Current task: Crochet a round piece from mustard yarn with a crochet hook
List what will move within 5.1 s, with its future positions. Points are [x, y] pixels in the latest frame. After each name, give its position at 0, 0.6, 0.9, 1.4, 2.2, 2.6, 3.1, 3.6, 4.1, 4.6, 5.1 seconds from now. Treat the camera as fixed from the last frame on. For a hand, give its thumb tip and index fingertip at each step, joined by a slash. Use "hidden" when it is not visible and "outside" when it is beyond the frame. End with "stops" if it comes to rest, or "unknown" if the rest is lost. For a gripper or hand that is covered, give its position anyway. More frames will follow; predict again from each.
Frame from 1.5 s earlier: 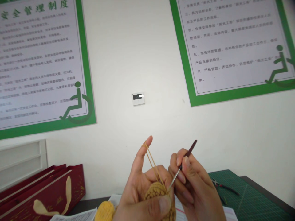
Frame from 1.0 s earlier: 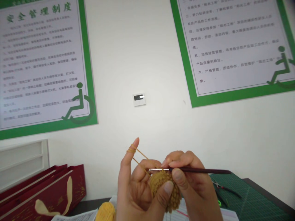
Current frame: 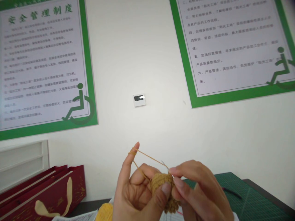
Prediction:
crochet hook with maroon handle: [181, 185] [195, 166] [205, 190] [202, 167] [193, 165] [193, 164] [194, 159] [204, 160] [221, 168] [232, 177] [227, 193]
round mustard crochet piece: [165, 192] [164, 201] [166, 196] [162, 200] [164, 200] [168, 198] stops
left hand: [171, 185]/[139, 145] [165, 193]/[159, 146] [167, 183]/[139, 143] [163, 192]/[163, 148] [167, 195]/[162, 147] [171, 185]/[149, 144] [169, 185]/[150, 145] [170, 189]/[155, 146] stops
right hand: [176, 185]/[180, 180] [199, 160]/[191, 172] [178, 176]/[178, 178] [201, 163]/[194, 174] [196, 158]/[192, 176] [186, 166]/[181, 166] [193, 159]/[186, 163] [205, 162]/[195, 165] [212, 174]/[203, 175] [213, 177]/[204, 176] [202, 189]/[199, 185]

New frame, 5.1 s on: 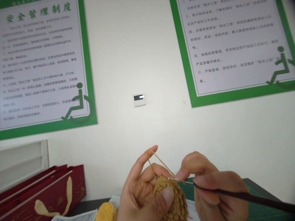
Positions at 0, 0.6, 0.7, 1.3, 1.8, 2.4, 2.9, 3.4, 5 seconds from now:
crochet hook with maroon handle: [228, 194] [214, 191] [223, 176] [181, 164] [193, 178] [192, 174] [185, 165] [189, 163] [208, 164]
round mustard crochet piece: [171, 200] [167, 194] [165, 194] [162, 194] [161, 194] [161, 196] [162, 199] [161, 201] [168, 187]
left hand: [172, 189]/[155, 147] [169, 178]/[138, 143] [169, 178]/[140, 142] [166, 175]/[154, 149] [168, 175]/[149, 147] [169, 176]/[145, 145] [170, 185]/[149, 143] [169, 196]/[161, 147] [170, 179]/[147, 148]
right hand: [203, 190]/[200, 185] [193, 183]/[188, 179] [202, 170]/[194, 171] [177, 162]/[174, 169] [174, 175]/[174, 173] [179, 174]/[176, 175] [186, 164]/[176, 171] [189, 157]/[182, 172] [195, 166]/[192, 168]

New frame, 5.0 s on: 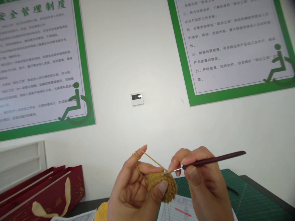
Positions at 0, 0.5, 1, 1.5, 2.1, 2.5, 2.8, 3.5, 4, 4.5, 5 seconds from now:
crochet hook with maroon handle: [202, 163] [220, 178] [198, 196] [184, 195] [180, 163] [194, 186] [192, 180] [184, 168] [185, 160] [178, 159] [191, 159]
round mustard crochet piece: [162, 187] [163, 188] [164, 192] [160, 188] [160, 193] [156, 191] [157, 192] [158, 197] [158, 201] [158, 197] [166, 188]
left hand: [165, 178]/[142, 148] [166, 179]/[142, 149] [169, 185]/[146, 149] [167, 176]/[131, 142] [164, 181]/[144, 143] [163, 176]/[145, 145] [166, 176]/[147, 147] [166, 178]/[146, 144] [166, 193]/[151, 143] [165, 180]/[150, 145] [171, 179]/[148, 147]
right hand: [189, 165]/[186, 167] [189, 177]/[185, 174] [178, 187]/[177, 186] [172, 187]/[171, 186] [176, 165]/[175, 171] [167, 180]/[168, 179] [171, 177]/[172, 175] [175, 173]/[172, 172] [184, 159]/[178, 167] [175, 155]/[173, 170] [182, 160]/[178, 162]

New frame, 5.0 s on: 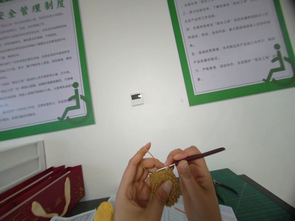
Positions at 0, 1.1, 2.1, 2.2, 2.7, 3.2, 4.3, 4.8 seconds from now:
crochet hook with maroon handle: [190, 158] [174, 166] [196, 195] [183, 192] [184, 163] [214, 192] [181, 162] [190, 158]
round mustard crochet piece: [165, 188] [165, 197] [164, 197] [164, 197] [165, 203] [168, 201] [164, 202] [164, 196]
left hand: [170, 179]/[147, 147] [169, 189]/[139, 145] unknown
right hand: [181, 160]/[177, 162] [174, 155]/[174, 173] [174, 180]/[172, 178] [172, 186]/[177, 187] [187, 154]/[182, 169] [193, 184]/[192, 180] [184, 151]/[183, 170] [185, 159]/[179, 162]

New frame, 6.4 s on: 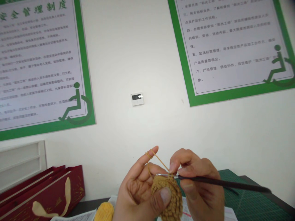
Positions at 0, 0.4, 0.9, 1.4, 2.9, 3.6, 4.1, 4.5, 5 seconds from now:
crochet hook with maroon handle: [210, 181] [194, 167] [208, 189] [205, 164] [192, 179] [186, 169] [188, 172] [181, 165] [185, 157]
left hand: [170, 192]/[156, 150] [170, 190]/[150, 146] [175, 189]/[159, 149] [167, 182]/[147, 145] [165, 176]/[151, 148] [167, 176]/[151, 146] [167, 176]/[149, 146] [165, 179]/[151, 146] [171, 191]/[163, 147]
right hand: [188, 177]/[185, 176] [185, 171]/[181, 170] [184, 177]/[185, 174] [196, 163]/[188, 165] [173, 176]/[171, 175] [175, 171]/[172, 172] [177, 172]/[174, 174] [177, 166]/[170, 170] [187, 154]/[178, 164]

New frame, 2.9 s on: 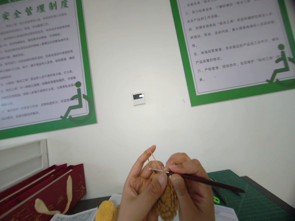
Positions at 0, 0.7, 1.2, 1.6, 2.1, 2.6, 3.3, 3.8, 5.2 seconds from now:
crochet hook with maroon handle: [195, 178] [188, 168] [190, 171] [182, 164] [187, 157] [188, 159] [186, 158] [188, 158] [190, 159]
round mustard crochet piece: [165, 196] [166, 197] [165, 197] [164, 195] [170, 199] [166, 200] [168, 202] stops
left hand: [166, 174]/[152, 147] [169, 175]/[152, 145] [169, 175]/[150, 144] [167, 178]/[152, 145] [173, 190]/[164, 146] [169, 190]/[165, 154] [172, 192]/[169, 155] [174, 194]/[169, 157] [176, 189]/[168, 158]
right hand: [174, 175]/[173, 174] [177, 170]/[174, 171] [178, 171]/[176, 173] [179, 165]/[172, 169] [189, 153]/[180, 163] [187, 152]/[180, 165] [185, 148]/[181, 165] [185, 149]/[182, 167] [187, 152]/[182, 170]

